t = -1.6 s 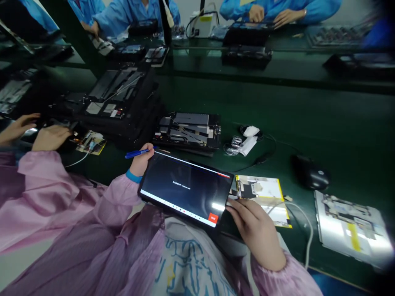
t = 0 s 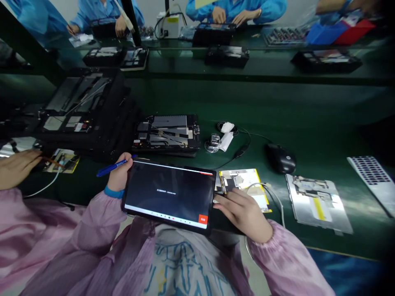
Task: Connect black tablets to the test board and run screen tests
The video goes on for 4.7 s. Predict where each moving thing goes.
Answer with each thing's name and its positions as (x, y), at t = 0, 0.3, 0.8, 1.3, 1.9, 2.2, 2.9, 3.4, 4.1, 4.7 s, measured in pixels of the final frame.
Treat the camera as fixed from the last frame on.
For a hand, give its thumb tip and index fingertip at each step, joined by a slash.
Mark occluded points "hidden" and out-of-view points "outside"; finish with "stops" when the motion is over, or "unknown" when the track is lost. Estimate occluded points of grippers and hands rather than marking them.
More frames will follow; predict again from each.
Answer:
black tablet: (169, 194) (168, 192) (169, 192) (170, 192) (170, 185) (172, 184) (169, 190) stops
white cable: (273, 194) (274, 193) (275, 193) (275, 190) (279, 193) (273, 187) (277, 182) (280, 179) stops
right hand: (216, 204)/(212, 197) (216, 202)/(211, 198) (215, 204)/(212, 199) (216, 200)/(212, 198) (219, 189)/(216, 192) (219, 187)/(217, 188) (238, 173)/(238, 154) (221, 167)/(217, 165) (222, 196)/(221, 196) (219, 195)/(219, 197)

